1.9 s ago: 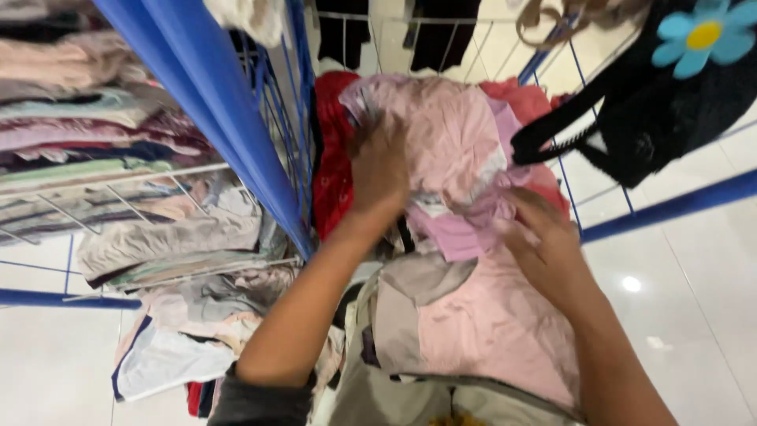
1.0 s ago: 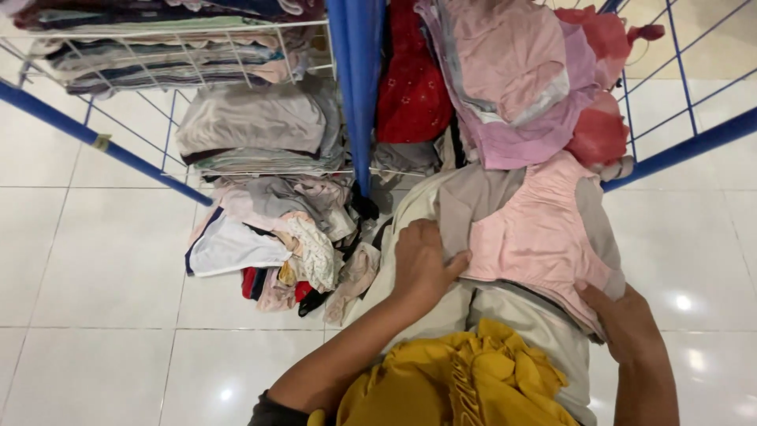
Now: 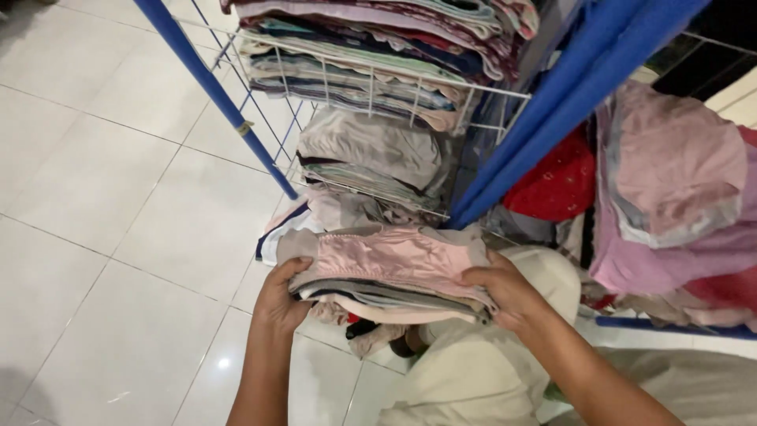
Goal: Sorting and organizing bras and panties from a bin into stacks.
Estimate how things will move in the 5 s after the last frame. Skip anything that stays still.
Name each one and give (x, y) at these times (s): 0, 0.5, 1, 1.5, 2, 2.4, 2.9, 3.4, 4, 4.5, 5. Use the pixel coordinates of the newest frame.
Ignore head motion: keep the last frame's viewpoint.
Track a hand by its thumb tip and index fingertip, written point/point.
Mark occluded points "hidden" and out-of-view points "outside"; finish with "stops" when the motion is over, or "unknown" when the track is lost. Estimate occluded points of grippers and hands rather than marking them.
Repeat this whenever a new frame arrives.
stack of pink and grey panties: (388, 266) (368, 147) (379, 153) stops
bundle of mixed underwear: (331, 219) (331, 219) (331, 219) (344, 256) (339, 269) (361, 283) (367, 290) (363, 298) (355, 285) stops
pale pink panties: hidden hidden hidden hidden hidden (424, 296) (423, 311) (418, 293) (471, 249) (676, 345) (682, 411)
black panties with lace panels: hidden hidden hidden hidden hidden (453, 252) (440, 245) (403, 272) (392, 268) stops
left hand: (304, 260)/(308, 253) (311, 124)/(302, 115) (307, 170)/(286, 169) (327, 255)/(320, 257) (345, 267)/(343, 264) (384, 302)/(377, 292) (364, 307)/(362, 291) (349, 305)/(338, 284) (442, 309)/(426, 269) (440, 275)/(452, 256) (498, 350)/(508, 358)
right hand: (462, 272)/(460, 245) (420, 159)/(437, 151) (393, 211)/(414, 210) (377, 255)/(390, 237) (368, 318)/(366, 308) (431, 315)/(433, 289) (450, 284)/(440, 268) (427, 259)/(420, 253) (498, 213)/(493, 209) outside outside

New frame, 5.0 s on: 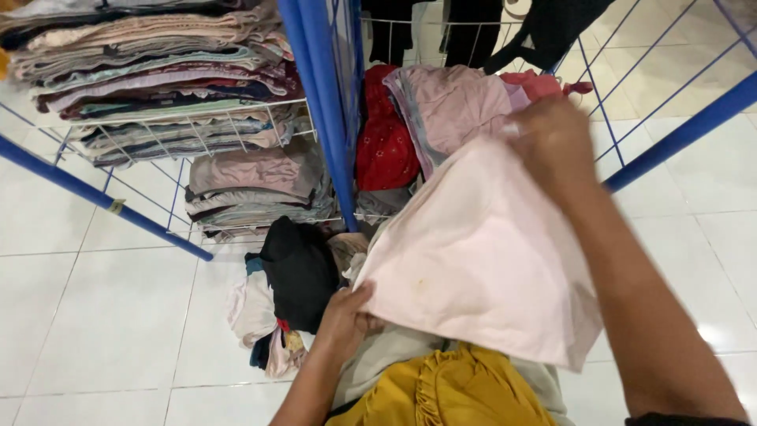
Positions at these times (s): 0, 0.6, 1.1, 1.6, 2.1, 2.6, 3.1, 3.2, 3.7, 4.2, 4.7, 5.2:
pale pink panties: (479, 260) (444, 273) (454, 281) (442, 291) (452, 276) (443, 284) (440, 268) (442, 266) stops
black panties with lace panels: (298, 272) (298, 272) (298, 272) (298, 272) (298, 272) (298, 272) (298, 272) (298, 272) (299, 267) (293, 282) (294, 279) (293, 225)
left hand: (368, 286)/(384, 289) (359, 302)/(368, 305) (356, 301)/(363, 303) (360, 305)/(363, 309) (348, 308)/(355, 303) (366, 265)/(366, 257) (365, 277)/(364, 271) (369, 279)/(364, 273) (313, 314)/(301, 315) (335, 331)/(331, 332) (314, 333)/(316, 336) (312, 269)/(282, 252)
right hand: (508, 146)/(511, 130) (518, 296)/(527, 274) (542, 318)/(548, 317) (427, 199)/(443, 165) (455, 144)/(461, 138) (429, 182)/(436, 158) (462, 226)/(474, 194) (460, 261)/(476, 223) (329, 281)/(325, 257) (307, 260)/(282, 251) (292, 260)/(288, 251) (275, 182)/(279, 175)

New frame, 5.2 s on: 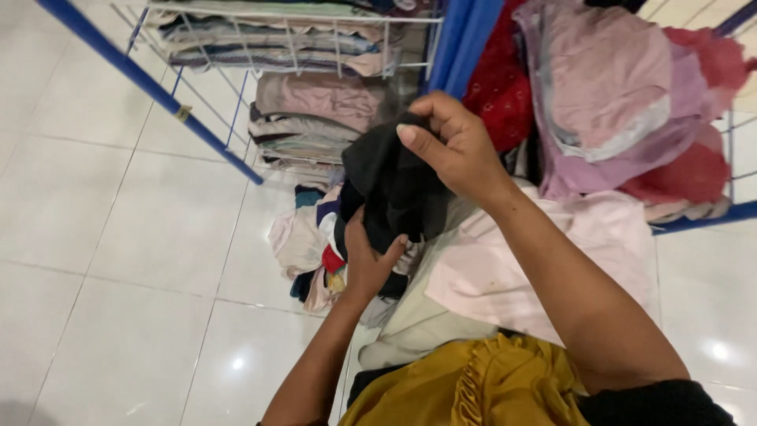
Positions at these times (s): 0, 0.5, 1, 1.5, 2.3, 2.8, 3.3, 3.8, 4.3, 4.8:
black panties with lace panels: (396, 183) (619, 267) (571, 265) (612, 282) (663, 245) (571, 269) (586, 265) (533, 243) stops
dark teal-black panties: (349, 231) (349, 231) (349, 231) (349, 231) (349, 231) (349, 231) (349, 231) (349, 231) (359, 228) (373, 233)
left hand: (396, 233)/(365, 207) (457, 179)/(455, 181) (516, 304)/(516, 277) (485, 274)/(488, 260) (487, 242)/(487, 230) (437, 288)/(439, 277) (509, 287)/(511, 251) (446, 264)/(433, 230) (340, 229)/(324, 225) (367, 240)/(364, 226)
right hand: (407, 133)/(410, 124) outside (593, 340)/(621, 310) (718, 348)/(718, 324) outside (677, 402)/(676, 388) (617, 321)/(645, 296) (531, 246)/(553, 220) (376, 230)/(373, 212) (385, 217)/(370, 207)

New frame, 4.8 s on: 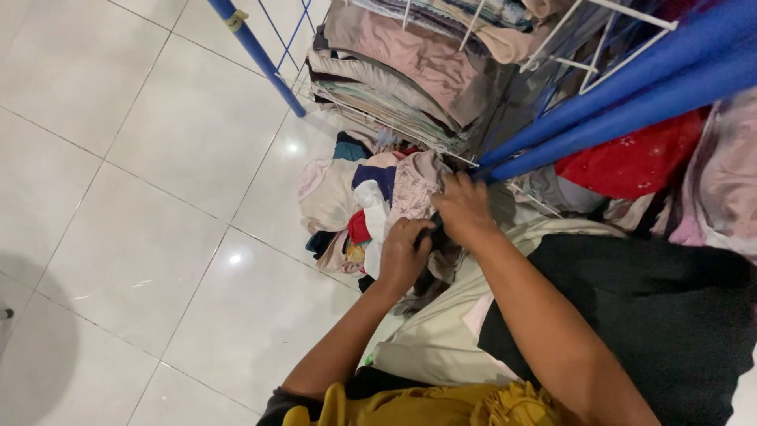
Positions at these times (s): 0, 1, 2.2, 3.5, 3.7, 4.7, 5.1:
dark teal-black panties: (435, 234) outside (628, 335) (640, 336) (633, 326) stops
pink floral panties: (414, 189) (414, 189) (414, 189) (414, 189) (414, 189) (414, 212) (422, 182)
left hand: (427, 240)/(429, 225) (713, 345)/(734, 356) (531, 345)/(543, 333) (517, 352)/(511, 342) (456, 269)/(455, 265) (384, 244)/(389, 231) (353, 203)/(362, 186)
right hand: (449, 217)/(436, 201) outside outside outside (546, 314)/(553, 292) (443, 193)/(444, 190) (497, 166)/(492, 160)

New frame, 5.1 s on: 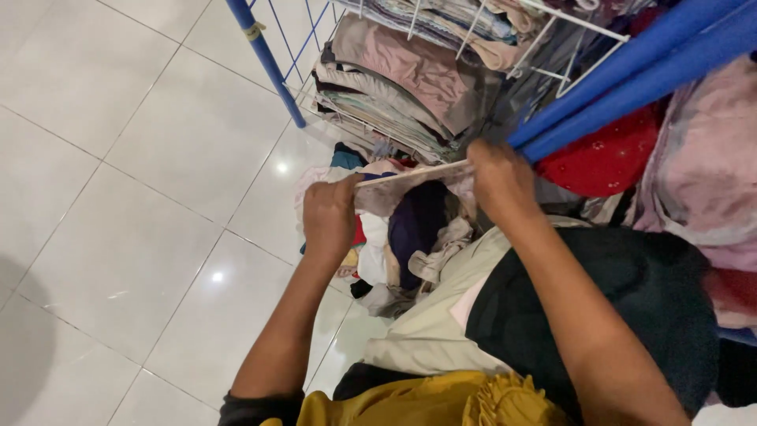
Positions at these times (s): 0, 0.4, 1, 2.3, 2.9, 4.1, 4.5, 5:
pink floral panties: (414, 180) (608, 226) outside (698, 249) stops
navy purple panties: (416, 225) (416, 225) (416, 225) (424, 222) (409, 214) (661, 232) (748, 362) (649, 328)
left hand: (350, 194)/(359, 178) (458, 185)/(500, 173) (656, 278)/(718, 298) (405, 228)/(393, 206) (399, 243)/(396, 233) (462, 236)/(465, 219) (568, 294)/(565, 287) (542, 297)/(533, 275)
right hand: (483, 165)/(478, 160) outside unknown

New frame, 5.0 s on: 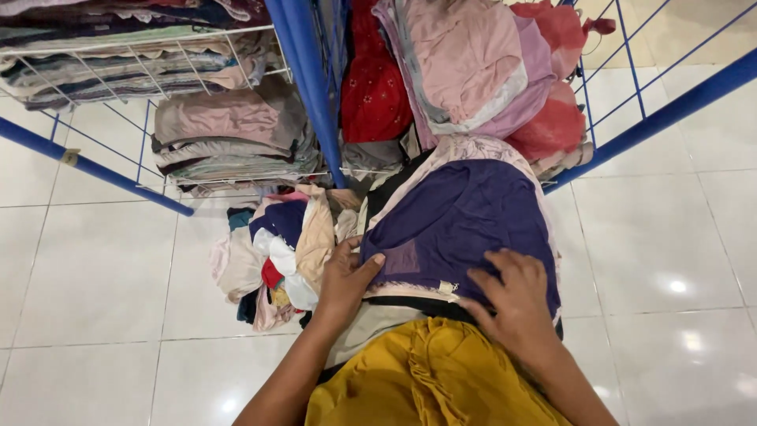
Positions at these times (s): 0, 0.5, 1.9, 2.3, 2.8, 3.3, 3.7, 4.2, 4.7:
navy purple panties: (464, 231) (475, 238) (510, 175) stops
peach sports bra: (315, 237) (315, 237) (316, 222) (329, 223) (468, 212) (492, 242) (481, 241) (508, 243) (508, 243)
left hand: (379, 256)/(373, 241) (385, 271)/(365, 244) (322, 244)/(319, 244) (291, 228)/(292, 224) (335, 124)/(351, 121) (414, 230)/(402, 209) (379, 241)/(372, 230) (318, 265)/(313, 255) (326, 260)/(319, 252)
right hand: (473, 289)/(486, 261) (499, 317)/(504, 291) (350, 220)/(350, 203) (346, 217)/(322, 179) (549, 213)/(551, 200) (558, 244)/(579, 225) (554, 236)/(553, 209) (317, 224)/(307, 213) (331, 217)/(325, 203)

